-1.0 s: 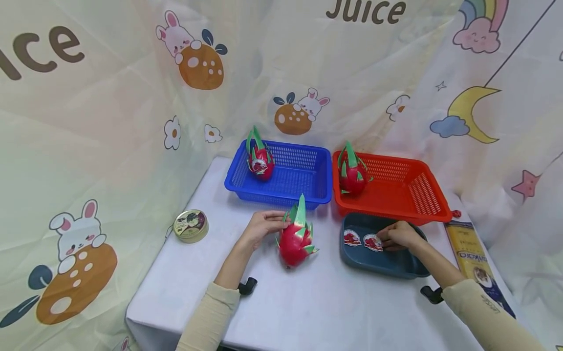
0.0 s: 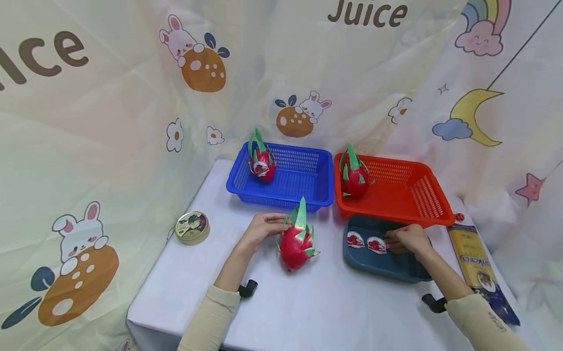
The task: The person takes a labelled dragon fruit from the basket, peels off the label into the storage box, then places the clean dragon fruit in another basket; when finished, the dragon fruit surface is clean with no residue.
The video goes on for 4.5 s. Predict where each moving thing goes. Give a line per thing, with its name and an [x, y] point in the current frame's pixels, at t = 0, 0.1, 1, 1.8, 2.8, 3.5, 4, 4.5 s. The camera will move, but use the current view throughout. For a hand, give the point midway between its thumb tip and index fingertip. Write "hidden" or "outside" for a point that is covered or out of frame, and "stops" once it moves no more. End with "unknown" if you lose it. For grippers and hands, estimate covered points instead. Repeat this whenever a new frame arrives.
red dragon fruit: [295, 247] [295, 247] [295, 247] [296, 247] [307, 251] [325, 245] [352, 209] [380, 186]
left hand: [290, 222] [290, 222] [290, 223] [290, 224] [289, 218] [301, 217] [321, 212] [335, 211]
right hand: [393, 235] [395, 234] [339, 212] [308, 215] [314, 217] [332, 215] [370, 182] [401, 157]

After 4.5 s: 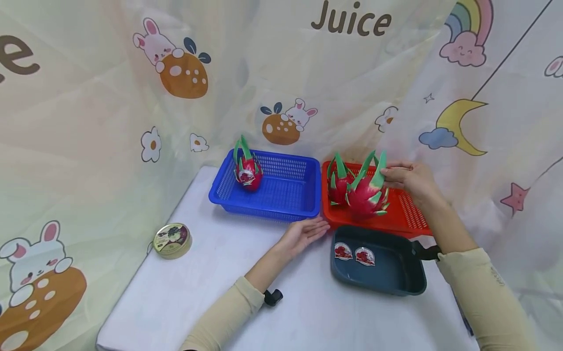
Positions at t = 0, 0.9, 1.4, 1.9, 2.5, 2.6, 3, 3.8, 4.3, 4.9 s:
red dragon fruit: [365, 196] [377, 186] [374, 188] stops
left hand: [322, 221] [322, 216] [321, 217] [307, 217] [303, 217] [303, 217] [283, 215] [258, 211] [250, 210] [247, 209]

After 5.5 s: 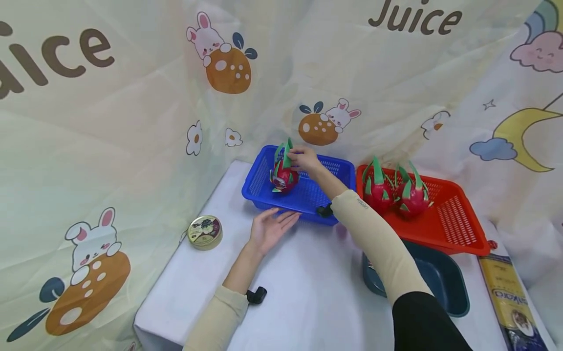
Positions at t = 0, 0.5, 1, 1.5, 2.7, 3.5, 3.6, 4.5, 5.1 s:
red dragon fruit: [285, 175] [297, 173] [313, 201] [323, 234] [319, 254] [318, 255] [319, 255] stops
round red and white label: [279, 182] [293, 181] [308, 209] [320, 245] [321, 263] [322, 263] stops
left hand: [280, 208] [281, 208] [285, 209] [289, 209] [309, 228] [314, 226] stops
right hand: [289, 151] [307, 144] [326, 168] [337, 202] [343, 222] [333, 255] [333, 256] stops

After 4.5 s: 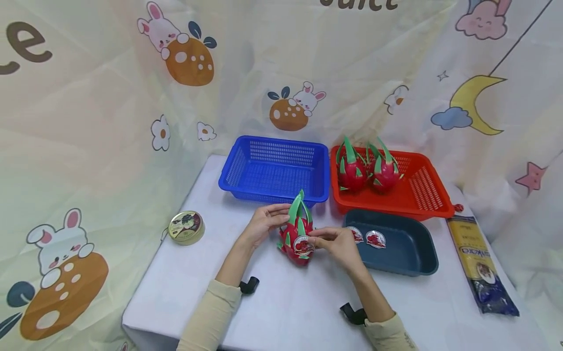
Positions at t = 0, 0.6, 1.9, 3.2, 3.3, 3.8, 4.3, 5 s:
round red and white label: [304, 247] [303, 248] [305, 248] [364, 235] [365, 238] [366, 251] [364, 255] [364, 256]
right hand: [312, 239] [312, 240] [310, 240] [375, 227] [376, 229] [376, 240] [377, 245] [377, 247]

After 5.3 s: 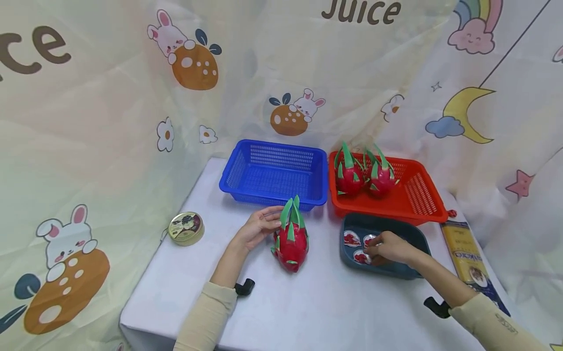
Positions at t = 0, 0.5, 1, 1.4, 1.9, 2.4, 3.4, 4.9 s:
red dragon fruit: [291, 243] [291, 242] [292, 243] [292, 243] [291, 243] [291, 243] [302, 235] [406, 188]
left hand: [284, 217] [284, 217] [284, 217] [284, 217] [284, 217] [284, 217] [286, 204] [332, 204]
right hand: [369, 250] [370, 243] [372, 233] [363, 214] [325, 203] [304, 209] [311, 205] [431, 161]

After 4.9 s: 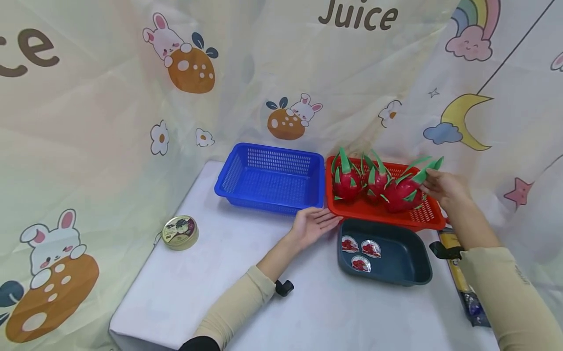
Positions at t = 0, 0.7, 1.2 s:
right hand: [429, 167] [429, 182] unknown

